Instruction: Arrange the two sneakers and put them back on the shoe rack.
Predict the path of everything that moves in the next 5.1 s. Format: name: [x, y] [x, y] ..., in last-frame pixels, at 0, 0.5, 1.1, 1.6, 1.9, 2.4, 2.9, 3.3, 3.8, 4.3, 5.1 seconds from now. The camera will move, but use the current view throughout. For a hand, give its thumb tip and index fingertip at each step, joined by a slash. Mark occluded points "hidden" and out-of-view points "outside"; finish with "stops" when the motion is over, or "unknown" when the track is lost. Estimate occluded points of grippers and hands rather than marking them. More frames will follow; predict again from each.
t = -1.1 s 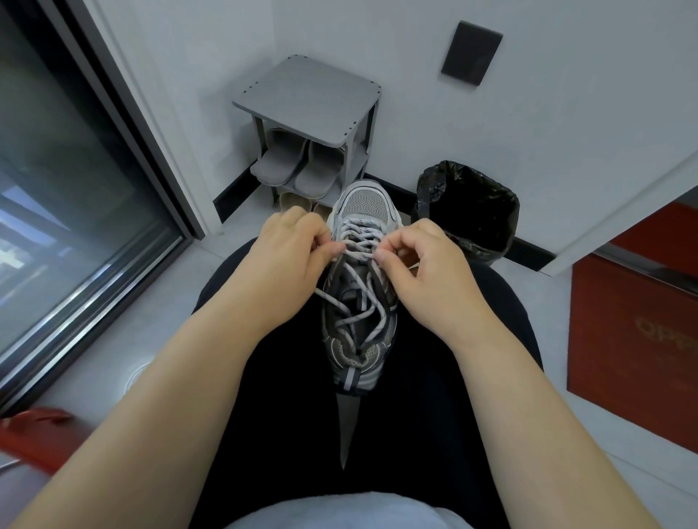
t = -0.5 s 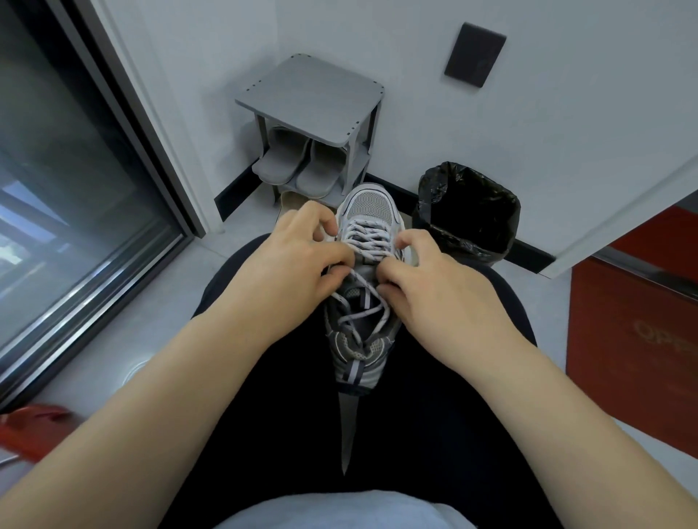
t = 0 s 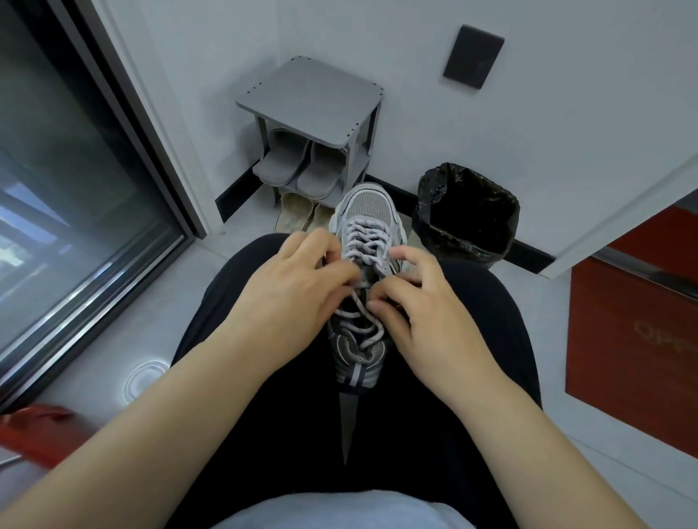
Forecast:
gray and white sneaker: [363, 280] [364, 281] [363, 282] [380, 280] [397, 272] [381, 292] [378, 298] [379, 304] [378, 302] [411, 239] [338, 73]
gray and white sneaker: hidden hidden hidden hidden hidden [331, 282] [329, 286] [330, 283] [331, 276] [358, 228] [278, 60]
left hand: [351, 283]/[350, 275] [336, 251]/[344, 228] [350, 264]/[342, 255] [367, 237]/[369, 231] [394, 246]/[394, 240] [337, 326]/[296, 294] [329, 320]/[303, 307] [331, 317]/[303, 302] [335, 308]/[312, 294] [359, 268]/[333, 236] [287, 80]/[261, 59]
right hand: [369, 301]/[372, 303] [391, 268]/[406, 266] [360, 304]/[406, 292] [357, 299]/[401, 239] [368, 304]/[417, 272] [366, 312]/[391, 307] [366, 322]/[373, 312] [382, 333]/[381, 333] [360, 333]/[391, 324] [391, 265]/[425, 255] [328, 82]/[357, 84]

